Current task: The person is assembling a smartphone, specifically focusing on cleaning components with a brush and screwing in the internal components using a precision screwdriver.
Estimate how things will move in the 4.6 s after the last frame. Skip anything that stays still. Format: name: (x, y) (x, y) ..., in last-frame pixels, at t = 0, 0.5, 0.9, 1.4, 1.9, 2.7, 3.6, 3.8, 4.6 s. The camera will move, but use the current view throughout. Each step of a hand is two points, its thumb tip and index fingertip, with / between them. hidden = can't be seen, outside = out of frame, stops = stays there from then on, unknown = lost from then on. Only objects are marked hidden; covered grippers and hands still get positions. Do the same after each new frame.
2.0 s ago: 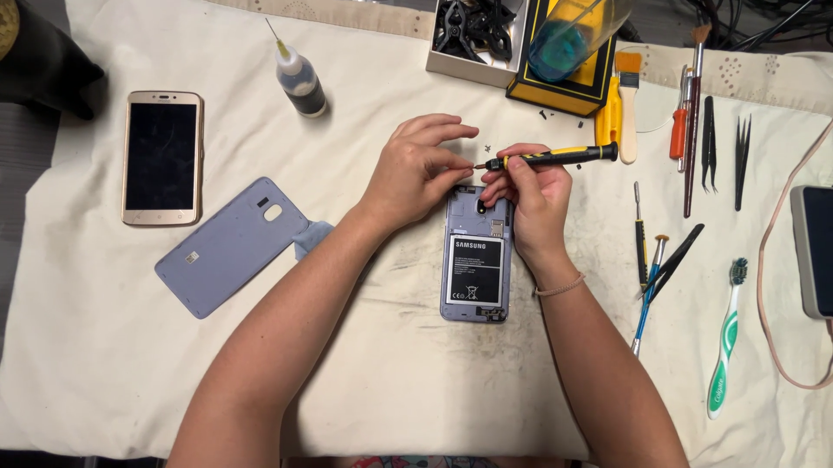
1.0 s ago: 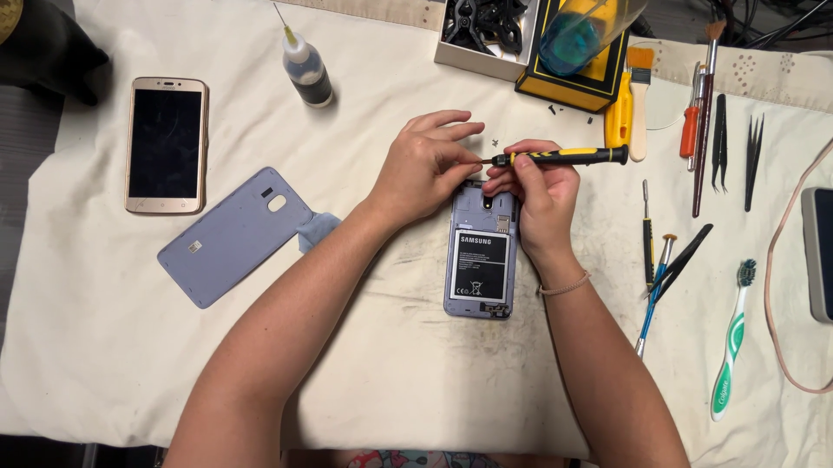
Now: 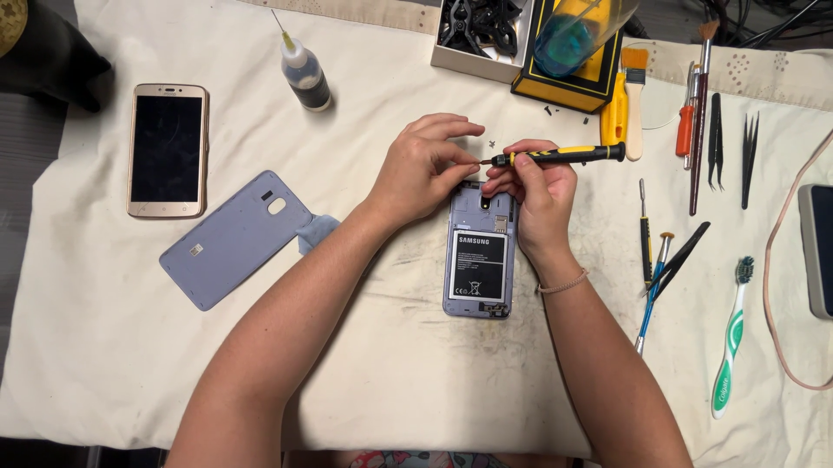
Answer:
opened purple Samsung smartphone: (479, 250) (479, 250) (479, 250) (479, 250) (479, 250) (485, 232) (482, 230) (481, 230) (495, 251)
black and yellow precision screwdriver: (556, 156) (555, 154) (556, 154) (554, 152) (560, 159) (618, 213) (587, 182) stops
left hand: (475, 166)/(477, 163) (475, 167)/(476, 166) (476, 164)/(475, 164) (474, 164)/(474, 164) (489, 175)/(486, 124) (497, 302)/(491, 189) (505, 270)/(473, 186) (505, 271)/(472, 186) (589, 171)/(606, 164)
right hand: (520, 153)/(510, 152) (517, 151)/(510, 150) (519, 150)/(512, 149) (517, 149)/(510, 148) (521, 151)/(518, 154) (578, 207)/(572, 213) (549, 185)/(544, 192) (547, 184)/(544, 191) (543, 195)/(534, 204)

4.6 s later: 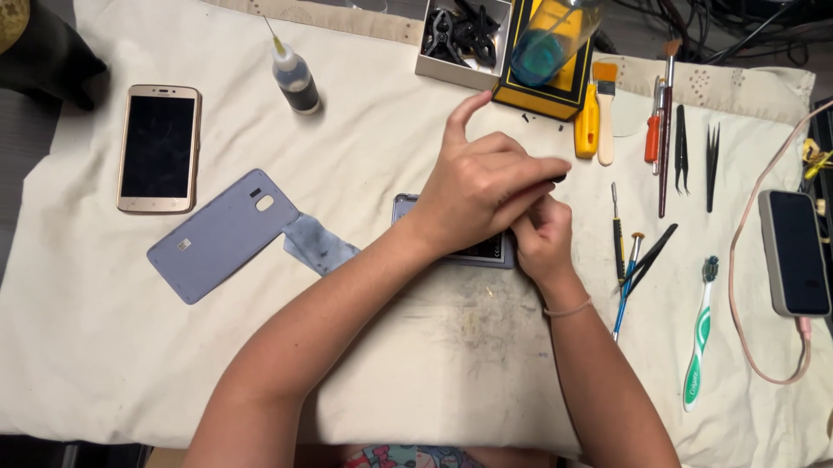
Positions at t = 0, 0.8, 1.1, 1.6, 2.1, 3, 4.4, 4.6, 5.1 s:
black and yellow precision screwdriver: (549, 183) (530, 176) hidden hidden hidden hidden hidden (543, 180) (528, 173)
left hand: (547, 172)/(563, 166) (540, 167)/(540, 166) (547, 190)/(545, 187) (539, 178)/(534, 182) (541, 180)/(535, 186) (539, 174)/(537, 178) (537, 183)/(540, 181) (484, 137)/(498, 56) (459, 163)/(462, 125)
right hand: (514, 199)/(506, 208) (508, 194)/(498, 184) (509, 206)/(511, 174) (504, 198)/(502, 188) (499, 192)/(508, 174) (505, 202)/(506, 217) (502, 196)/(501, 185) (522, 184)/(521, 182) (510, 169)/(513, 153)

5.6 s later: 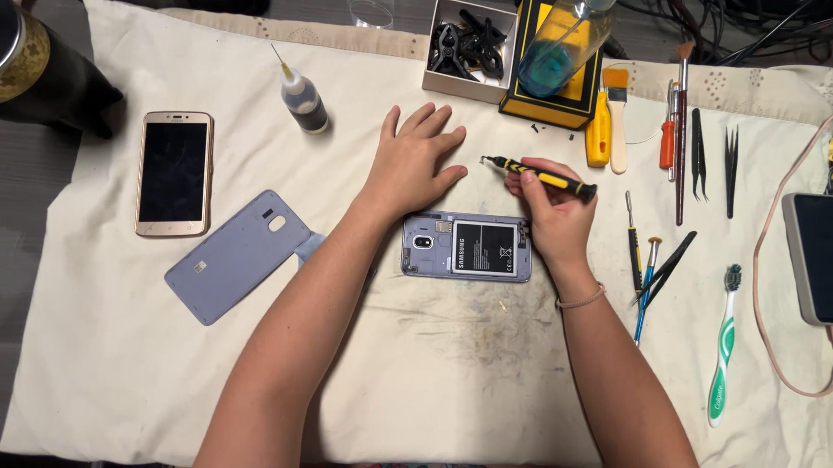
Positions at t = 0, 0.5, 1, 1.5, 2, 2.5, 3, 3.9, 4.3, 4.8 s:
black and yellow precision screwdriver: (541, 177) (557, 171) (557, 174) (558, 174) (556, 175) (554, 175) (555, 176) (557, 178) (590, 186) (596, 196)
left hand: (464, 171)/(464, 132) (484, 176)/(485, 154) (482, 171)/(486, 164) (481, 173)/(484, 169) (479, 173)/(482, 169) (477, 175)/(480, 172) (477, 175)/(480, 172) (480, 182)/(482, 179) (521, 208)/(523, 175) (494, 173)/(495, 170)
right hand: (523, 174)/(521, 161) (558, 167)/(539, 160) (558, 169)/(538, 162) (558, 170)/(540, 165) (554, 171)/(537, 166) (553, 171)/(537, 165) (551, 172)/(537, 166) (541, 176)/(536, 174) (570, 179)/(566, 180) (571, 190)/(573, 196)

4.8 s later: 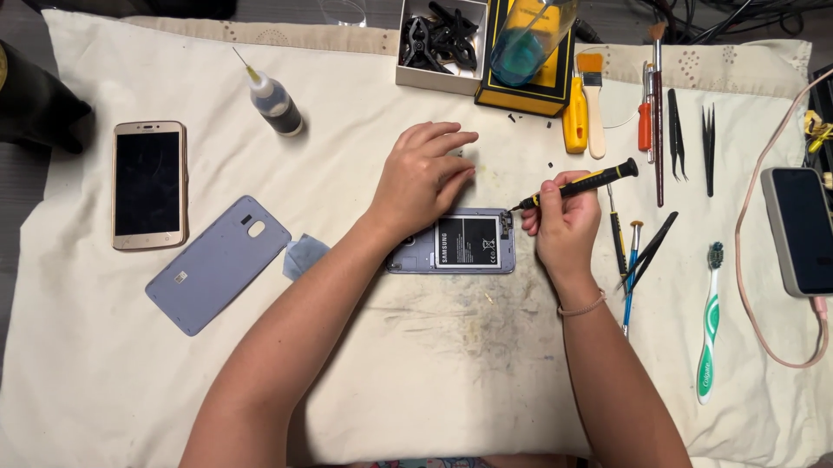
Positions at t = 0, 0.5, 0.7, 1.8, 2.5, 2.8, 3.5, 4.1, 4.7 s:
black and yellow precision screwdriver: (575, 186) (552, 179) (539, 178) hidden hidden hidden hidden hidden hidden
left hand: (472, 169)/(472, 166) (490, 171)/(494, 149) (537, 189)/(546, 136) (568, 191)/(567, 191) (576, 185)/(569, 185) (570, 180)/(567, 182) (569, 185)/(568, 185) (562, 175)/(560, 177) (569, 185)/(568, 184)
right hand: (550, 181)/(553, 187) (516, 190)/(523, 189) (514, 192)/(519, 194) (532, 204)/(532, 199) (531, 199)/(536, 192) (531, 201)/(532, 199) (525, 197)/(537, 186) (528, 196)/(524, 188) (516, 200)/(525, 180)

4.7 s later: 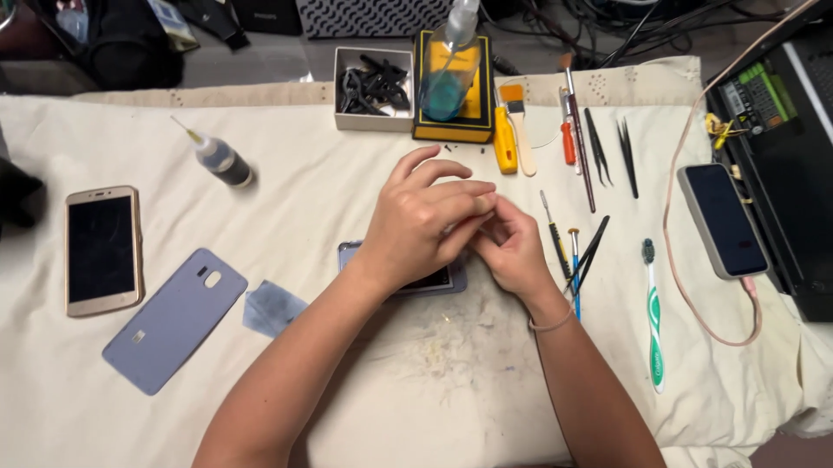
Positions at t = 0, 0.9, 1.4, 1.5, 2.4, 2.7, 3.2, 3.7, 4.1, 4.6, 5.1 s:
black and yellow precision screwdriver: hidden hidden (483, 207) (495, 214) (448, 179) (452, 177) (455, 180) (457, 180) (457, 178) (461, 176) (469, 175)
left hand: (492, 210)/(491, 209) (487, 210)/(487, 208) (450, 177)/(441, 116) (409, 166)/(407, 129) (391, 183)/(384, 171) (391, 182)/(384, 170) (389, 183)/(386, 170) (385, 185)/(384, 165) (386, 184)/(385, 165) (393, 190)/(393, 172) (408, 202)/(408, 194)
right hand: (457, 227)/(462, 208) (459, 222)/(463, 214) (465, 222)/(470, 212) (466, 215)/(475, 207) (428, 176)/(428, 179) (434, 174)/(436, 176) (437, 176)/(440, 179) (439, 180)/(441, 180) (441, 178)/(442, 179) (445, 177)/(444, 176) (455, 171)/(454, 170)

